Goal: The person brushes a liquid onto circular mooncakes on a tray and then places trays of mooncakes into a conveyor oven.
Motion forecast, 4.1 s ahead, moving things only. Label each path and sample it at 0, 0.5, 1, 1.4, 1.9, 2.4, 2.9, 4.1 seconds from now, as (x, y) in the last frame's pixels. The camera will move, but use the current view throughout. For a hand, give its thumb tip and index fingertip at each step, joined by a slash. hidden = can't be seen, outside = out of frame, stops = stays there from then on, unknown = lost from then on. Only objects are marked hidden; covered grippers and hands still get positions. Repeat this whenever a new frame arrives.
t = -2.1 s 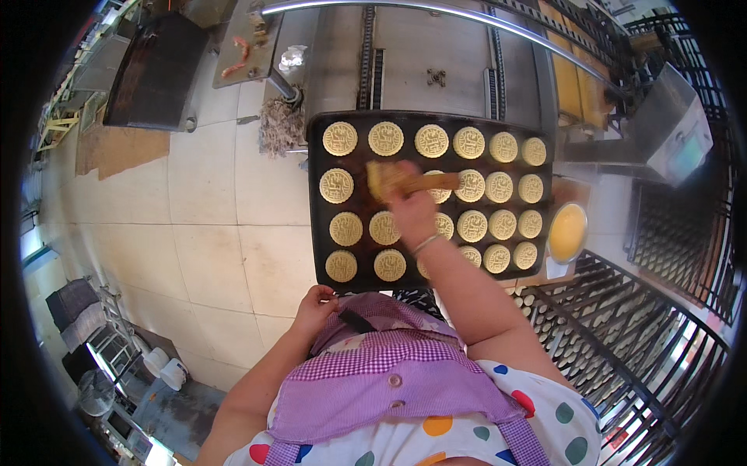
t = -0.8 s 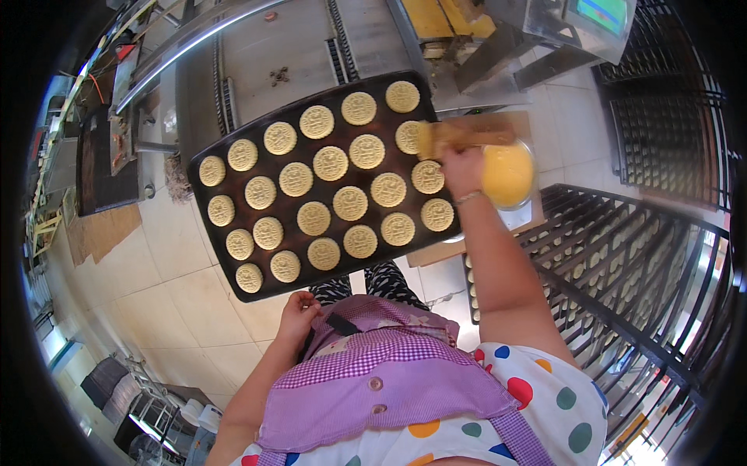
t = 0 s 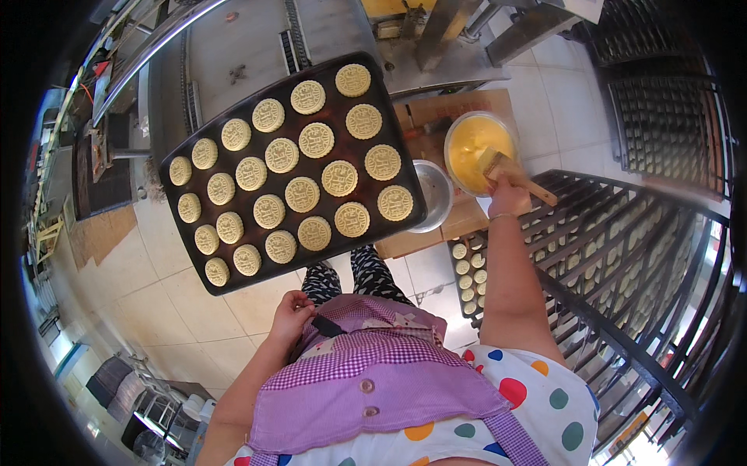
wooden-handled pastry brush: (514, 177) (502, 209) (341, 182) (250, 216) (364, 183) (404, 220) (450, 198) (205, 272)
left hand: (312, 308)/(307, 296) (295, 317)/(290, 306) (263, 328)/(259, 319) (251, 328)/(247, 317) (241, 330)/(237, 321) (246, 326)/(241, 316) (253, 325)/(248, 315) (247, 342)/(242, 335)
right hand: (501, 174)/(510, 170) (478, 210)/(494, 188) (324, 189)/(338, 164) (241, 228)/(247, 202) (332, 193)/(345, 184) (372, 225)/(389, 213) (422, 206)/(434, 196) (204, 275)/(205, 262)

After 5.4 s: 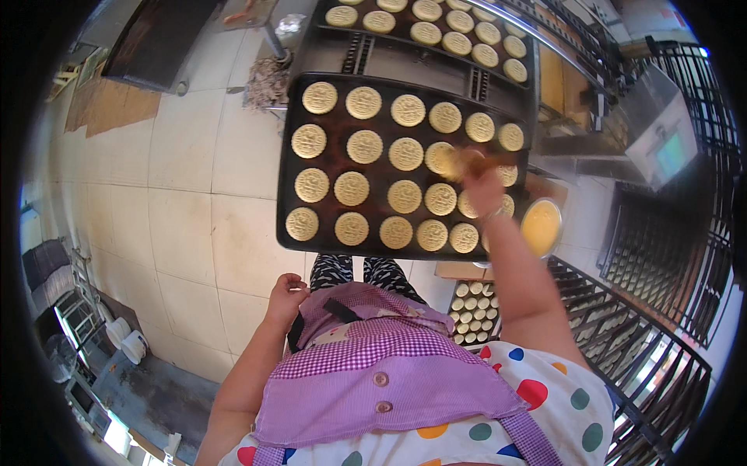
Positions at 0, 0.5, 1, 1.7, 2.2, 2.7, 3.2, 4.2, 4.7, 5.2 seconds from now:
wooden-handled pastry brush: (476, 163) (505, 222) (532, 203) (512, 256) (506, 250) (501, 244) (495, 237) stops
black baking tray of mooncakes: (405, 170) (405, 170) (405, 170) (405, 170) (415, 172) (410, 232) (439, 361) (481, 309) (500, 322) (500, 322)
left hand: (308, 290)/(300, 278) (347, 289)/(339, 277) (358, 294)/(350, 280) (298, 254)/(282, 240) (260, 188)/(273, 190) (250, 223)/(260, 213) (349, 326)/(360, 304) (453, 243)/(457, 234) (456, 267)/(460, 256) (364, 282)/(369, 273)
right hand: (465, 174)/(470, 171) (499, 224)/(496, 215) (520, 200)/(520, 193) (520, 256)/(508, 252) (520, 232)/(496, 228) (495, 291)/(479, 286) (430, 385)/(416, 375) (431, 350)/(426, 336) (437, 335)/(439, 328) (360, 329)/(359, 323)

